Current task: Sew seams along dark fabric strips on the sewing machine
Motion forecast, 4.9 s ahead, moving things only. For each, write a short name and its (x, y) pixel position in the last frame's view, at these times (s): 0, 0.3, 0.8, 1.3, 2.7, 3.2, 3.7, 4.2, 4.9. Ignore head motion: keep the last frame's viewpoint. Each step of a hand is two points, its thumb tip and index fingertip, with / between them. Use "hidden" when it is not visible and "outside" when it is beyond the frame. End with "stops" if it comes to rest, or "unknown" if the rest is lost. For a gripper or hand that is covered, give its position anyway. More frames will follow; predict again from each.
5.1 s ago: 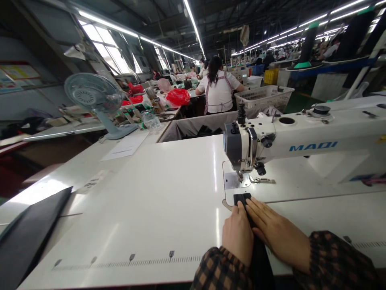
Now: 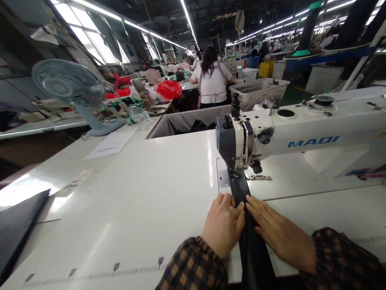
dark fabric strip: (249, 230) (249, 226) (250, 226) (253, 224) (239, 181) (238, 186) (245, 201) (243, 199) (246, 207)
left hand: (243, 215)/(246, 210) (238, 212)/(245, 196) (237, 213)/(239, 192) (241, 214)/(245, 191) (238, 203)/(240, 190) (241, 223)/(247, 200) (245, 239)/(252, 229) (247, 238)/(250, 235) (238, 203)/(242, 186)
right hand: (259, 227)/(247, 207) (255, 225)/(246, 203) (250, 212)/(241, 193) (252, 206)/(239, 188) (254, 217)/(241, 196) (254, 218)/(242, 198) (262, 241)/(253, 234) (264, 229)/(255, 226) (253, 205)/(241, 189)

